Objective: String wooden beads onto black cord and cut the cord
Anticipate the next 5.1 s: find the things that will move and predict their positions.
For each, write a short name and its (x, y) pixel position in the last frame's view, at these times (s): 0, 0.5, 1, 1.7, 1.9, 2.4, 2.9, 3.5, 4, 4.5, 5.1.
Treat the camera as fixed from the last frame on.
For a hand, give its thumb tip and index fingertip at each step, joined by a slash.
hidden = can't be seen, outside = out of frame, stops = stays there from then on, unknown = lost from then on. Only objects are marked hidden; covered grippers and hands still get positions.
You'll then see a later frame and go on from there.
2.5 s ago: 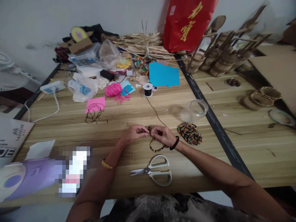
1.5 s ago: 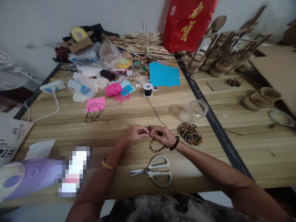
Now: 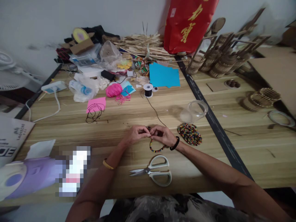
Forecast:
left hand: (151, 136)/(149, 136) (152, 135)/(150, 134) (154, 141)/(152, 139) (149, 137)/(147, 140) (148, 136)/(147, 137) (148, 133)/(146, 132) (144, 131)/(142, 132) (143, 131)/(143, 132) (142, 131)/(141, 133) (142, 132)/(141, 132) (141, 129)/(140, 132)
right hand: (150, 138)/(151, 135) (151, 136)/(152, 136) (151, 136)/(152, 135) (170, 133)/(166, 133) (170, 133)/(169, 134) (164, 136)/(164, 138) (163, 133)/(162, 136) (163, 136)/(164, 139) (164, 138)/(165, 139) (169, 137)/(167, 136) (164, 137)/(164, 140)

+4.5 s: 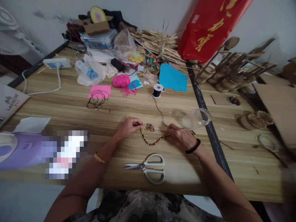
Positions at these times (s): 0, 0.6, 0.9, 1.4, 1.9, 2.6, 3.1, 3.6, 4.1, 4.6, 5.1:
black cord strung with wooden beads: (151, 144) (151, 145) (151, 145) (150, 144) (145, 146) stops
left hand: (144, 127)/(142, 128) (144, 124)/(142, 128) (143, 125)/(142, 126) (142, 125)/(141, 127) (149, 132)/(146, 134) (155, 137)/(154, 138) (155, 138)/(153, 139) stops
right hand: (168, 138)/(167, 136) (164, 137)/(164, 139) (164, 137)/(164, 140) (161, 137)/(161, 138) (159, 138)/(158, 139) (156, 137)/(156, 138) (157, 137)/(156, 137) (156, 139)/(152, 138) (158, 137)/(156, 135) (157, 138)/(153, 137) (157, 137)/(155, 138)

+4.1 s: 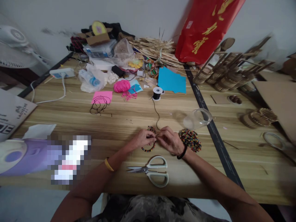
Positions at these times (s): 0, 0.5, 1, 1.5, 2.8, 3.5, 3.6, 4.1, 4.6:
right hand: (159, 139)/(157, 137) (159, 139)/(155, 139) (159, 139)/(156, 140) (159, 138)/(159, 140) (158, 140)/(158, 141) (158, 140)/(160, 142) (158, 140)/(160, 142) (157, 141)/(158, 143) (156, 145)/(155, 144)

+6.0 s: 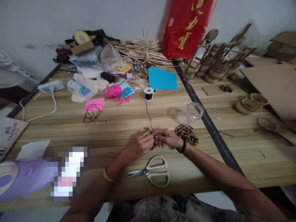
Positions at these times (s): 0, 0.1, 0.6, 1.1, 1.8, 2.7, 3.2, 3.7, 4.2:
black cord strung with wooden beads: (153, 147) (153, 147) (153, 148) (149, 150) stops
left hand: (153, 143)/(152, 146) (153, 143)/(152, 146) (153, 142)/(153, 145) (152, 140)/(151, 140) (151, 140)/(152, 142) (151, 141)/(151, 142) (152, 140)/(152, 140) stops

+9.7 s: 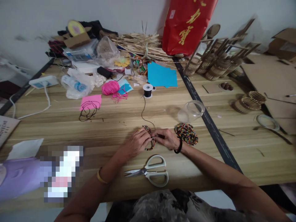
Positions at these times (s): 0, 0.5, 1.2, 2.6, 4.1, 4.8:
black cord strung with wooden beads: (150, 149) (150, 151) (153, 144) (149, 146) (150, 162) (140, 178)
left hand: (151, 139)/(151, 141) (148, 141)/(148, 145) (148, 137)/(148, 141) (151, 139)/(151, 140) (152, 170)/(154, 173) (141, 198)/(144, 199)
right hand: (153, 138)/(152, 139) (153, 141)/(152, 142) (155, 135)/(154, 137) (156, 134)/(157, 139) (152, 117)/(148, 113) (148, 102)/(145, 98)

